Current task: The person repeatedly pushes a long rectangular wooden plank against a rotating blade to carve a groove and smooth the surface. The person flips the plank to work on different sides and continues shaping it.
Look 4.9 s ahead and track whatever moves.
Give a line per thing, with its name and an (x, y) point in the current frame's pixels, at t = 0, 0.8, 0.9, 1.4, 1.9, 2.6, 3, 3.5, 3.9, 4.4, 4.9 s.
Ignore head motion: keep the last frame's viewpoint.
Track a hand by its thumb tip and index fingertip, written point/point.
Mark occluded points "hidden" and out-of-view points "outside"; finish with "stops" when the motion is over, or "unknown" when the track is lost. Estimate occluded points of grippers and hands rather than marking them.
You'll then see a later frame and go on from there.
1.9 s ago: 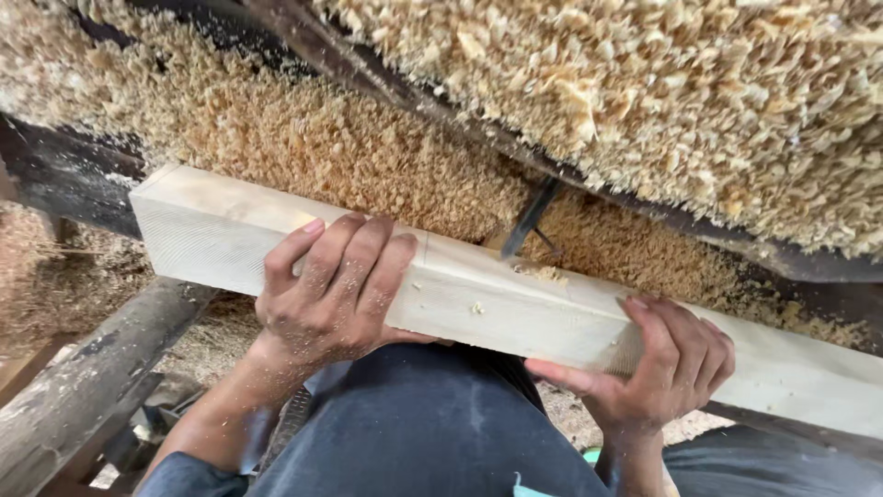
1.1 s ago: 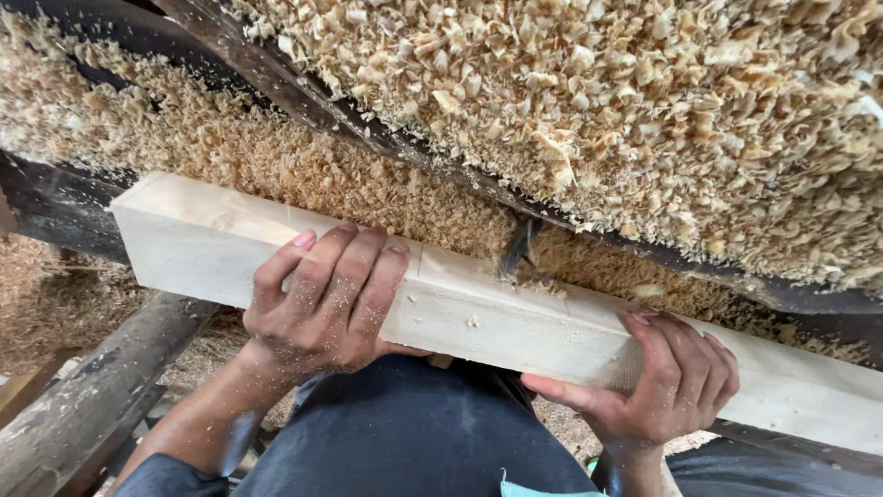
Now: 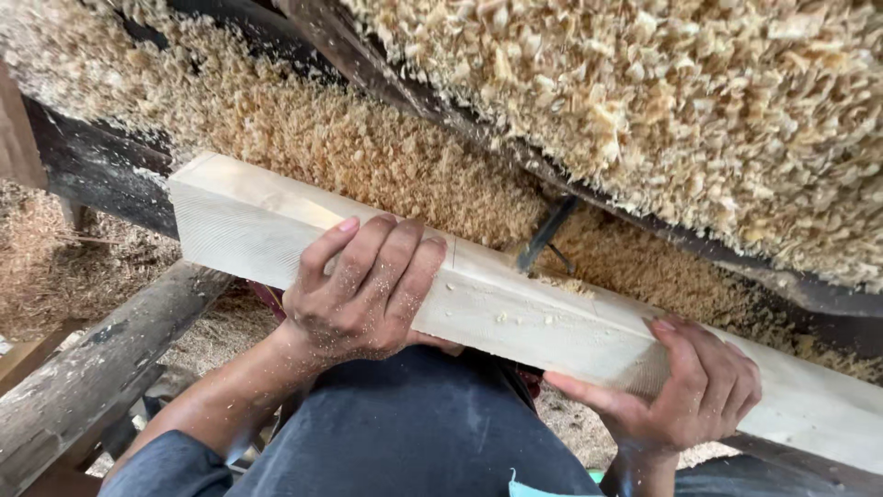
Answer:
long pale wooden plank: (538, 320) (552, 307) (541, 322) (541, 322) (547, 311) (546, 323) (548, 314) (546, 332) (554, 331) (559, 322) (556, 329)
left hand: (469, 331)/(430, 234) (488, 322)/(443, 208) (488, 357)/(441, 230) (473, 330)/(436, 243) (455, 287)/(439, 234) (473, 344)/(434, 244) (454, 267)/(447, 230) (480, 324)/(443, 232) (483, 352)/(448, 255) (480, 306)/(454, 240) (504, 347)/(465, 228)
right hand: (551, 366)/(658, 333) (562, 356)/(681, 324) (565, 370)/(675, 330) (557, 365)/(657, 331) (560, 365)/(667, 333) (562, 378)/(667, 349) (559, 363)/(667, 333) (560, 372)/(669, 341) (572, 385)/(678, 357) (571, 368)/(674, 336) (575, 378)/(688, 344)

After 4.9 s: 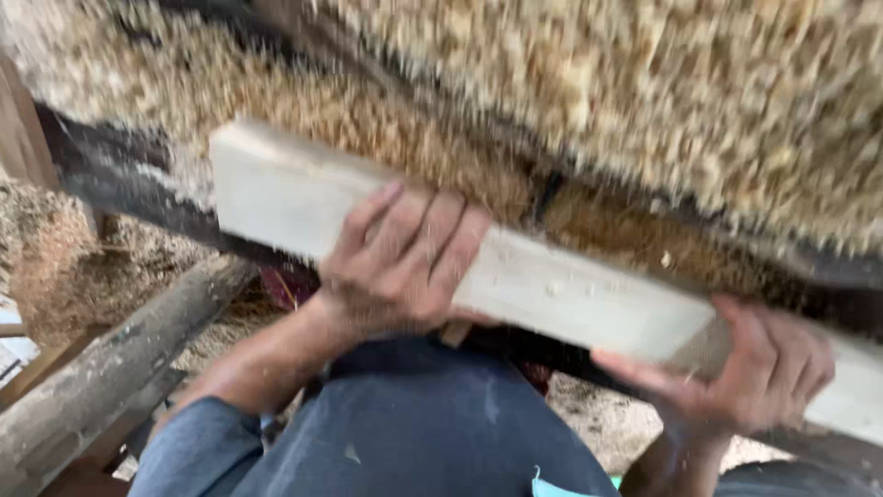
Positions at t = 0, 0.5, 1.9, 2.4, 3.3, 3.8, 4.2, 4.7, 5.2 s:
long pale wooden plank: (585, 297) (576, 307) (586, 315) (587, 303) (594, 277) (607, 299) (589, 294) (584, 263) (586, 295)
left hand: (535, 309)/(492, 188) (502, 300)/(471, 211) (514, 322)/(483, 224) (520, 306)/(485, 216) (515, 254)/(493, 177) (519, 297)/(488, 186) (550, 304)/(513, 178) (520, 308)/(475, 192) (527, 284)/(483, 163)
right hand: (601, 353)/(721, 314) (590, 355)/(696, 318) (598, 360)/(706, 332) (603, 356)/(702, 317) (602, 325)/(712, 293) (604, 349)/(716, 327) (596, 334)/(713, 296) (600, 356)/(705, 321) (592, 320)/(714, 275)

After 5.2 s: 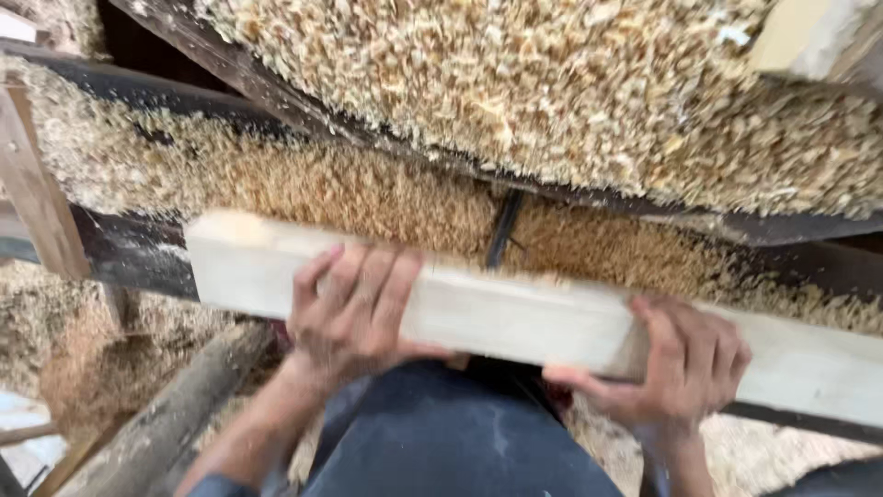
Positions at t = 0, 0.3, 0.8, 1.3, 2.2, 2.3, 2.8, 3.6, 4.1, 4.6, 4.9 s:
long pale wooden plank: (524, 315) (526, 329) (528, 288) (511, 326) (497, 308) (495, 302) (494, 314) (481, 299) (476, 290) (505, 294) (490, 294)
left hand: (464, 311)/(411, 212) (455, 344)/(405, 239) (462, 311)/(414, 223) (455, 334)/(403, 242) (424, 325)/(381, 242) (428, 337)/(381, 255) (430, 311)/(379, 225) (398, 331)/(342, 255) (395, 316)/(342, 226) (410, 338)/(348, 222) (407, 328)/(351, 206)
right hand: (542, 339)/(643, 282) (565, 368)/(652, 310) (549, 357)/(643, 304) (543, 362)/(630, 306) (521, 353)/(612, 296) (515, 366)/(611, 306) (524, 349)/(609, 292) (497, 355)/(591, 295) (506, 344)/(596, 295) (557, 342)/(633, 285) (539, 329)/(623, 282)

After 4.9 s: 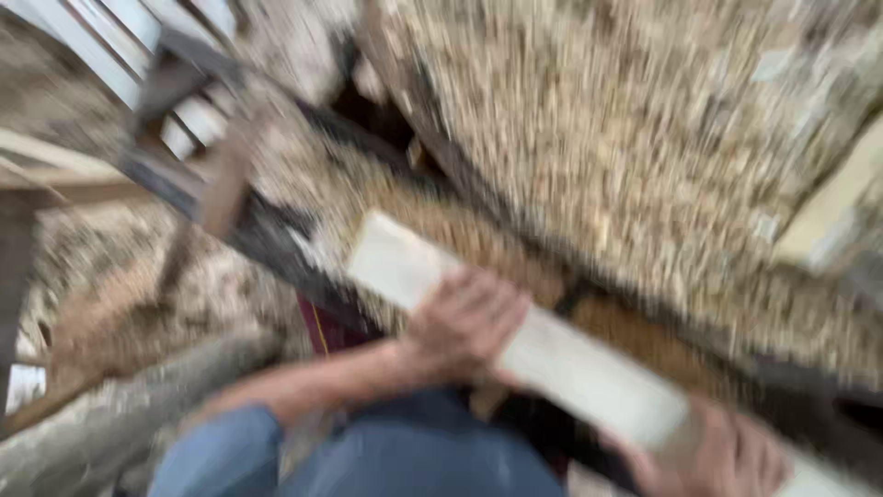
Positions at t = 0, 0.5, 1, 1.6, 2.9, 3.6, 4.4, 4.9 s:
long pale wooden plank: (593, 380) (593, 375) (603, 374) (603, 410) (573, 401) (571, 404) (558, 403) (581, 398)
left hand: (539, 387)/(519, 287) (528, 373)/(515, 289) (537, 365)/(517, 288) (543, 357)/(541, 320) (476, 410)/(459, 300) (478, 396)/(458, 298) (464, 364)/(431, 333) (461, 326)/(452, 295)
right hand: (614, 422)/(697, 403) (600, 424)/(692, 400) (631, 432)/(714, 411) (622, 412)/(691, 386) (601, 433)/(680, 399) (575, 441)/(659, 406) (641, 491)/(723, 461) (683, 444)/(731, 456)

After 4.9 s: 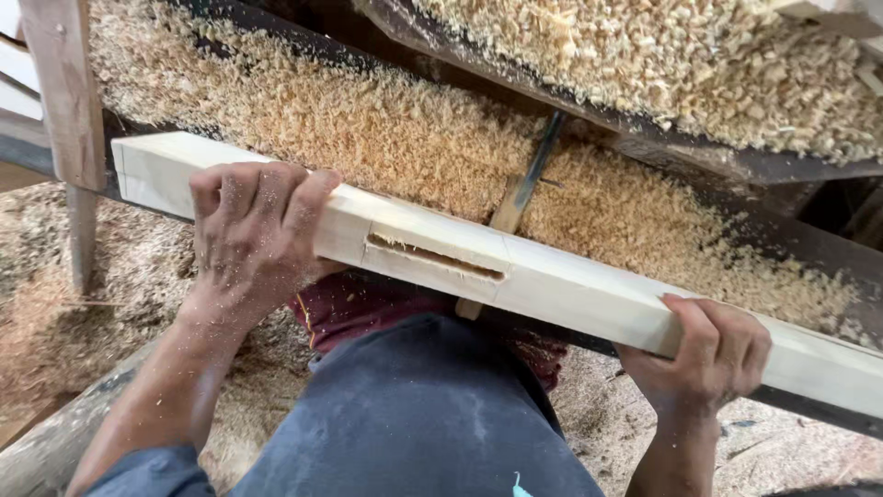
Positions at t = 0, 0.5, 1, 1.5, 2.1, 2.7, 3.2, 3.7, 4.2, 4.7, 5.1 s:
long pale wooden plank: (497, 269) (490, 249) (486, 243) (490, 240) (501, 252) (487, 249) (502, 238) (494, 230) (502, 252) (515, 242) (506, 266)
left hand: (345, 218)/(315, 178) (322, 178)/(325, 167) (327, 171)/(328, 160) (342, 168)/(332, 154) (366, 209)/(316, 167) (341, 195)/(329, 167) (361, 201)/(336, 173) (363, 177)/(335, 151) (376, 215)/(343, 179) (389, 190)/(354, 161) (372, 216)/(355, 192)
right hand: (623, 296)/(674, 297) (618, 303)/(680, 299) (610, 310)/(679, 295) (617, 317)/(686, 286) (646, 301)/(715, 297) (613, 308)/(683, 288) (623, 311)/(693, 285) (642, 316)/(709, 286) (639, 321)/(702, 289) (636, 309)/(711, 284) (657, 322)/(712, 308)

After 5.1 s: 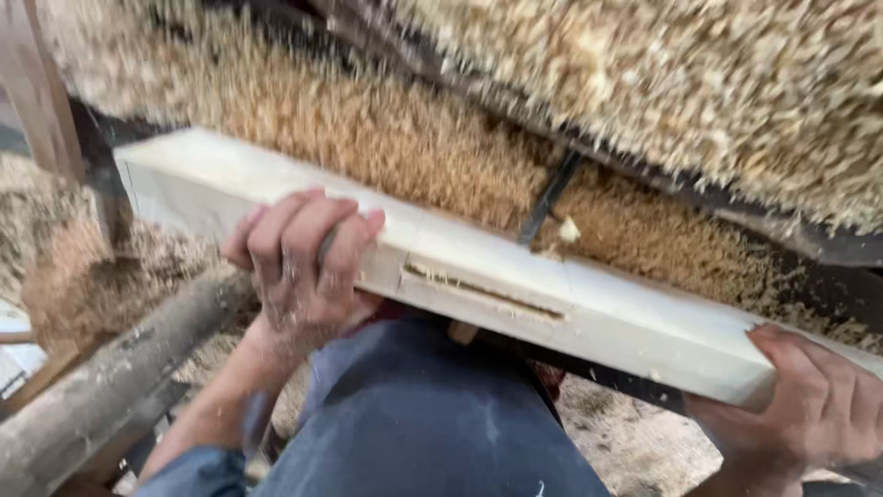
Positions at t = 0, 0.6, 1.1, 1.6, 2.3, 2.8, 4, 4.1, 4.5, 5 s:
long pale wooden plank: (538, 294) (537, 274) (553, 280) (555, 286) (553, 289) (560, 302) (564, 296) (551, 317) (575, 306) (566, 300)
left hand: (393, 234)/(376, 209) (397, 200)/(365, 168) (396, 219)/(376, 190) (428, 237)/(386, 185) (390, 235)/(390, 214) (388, 228)/(389, 212) (408, 238)/(397, 217) (416, 222)/(402, 209) (401, 224)/(402, 211) (389, 243)/(409, 222)
right hand: (696, 362)/(762, 355) (687, 357)/(769, 330) (690, 361)/(778, 333) (686, 399)/(752, 350) (683, 357)/(779, 336) (701, 352)/(789, 338) (661, 347)/(726, 324) (643, 347)/(702, 329) (643, 361)/(718, 322) (656, 388)/(714, 338)

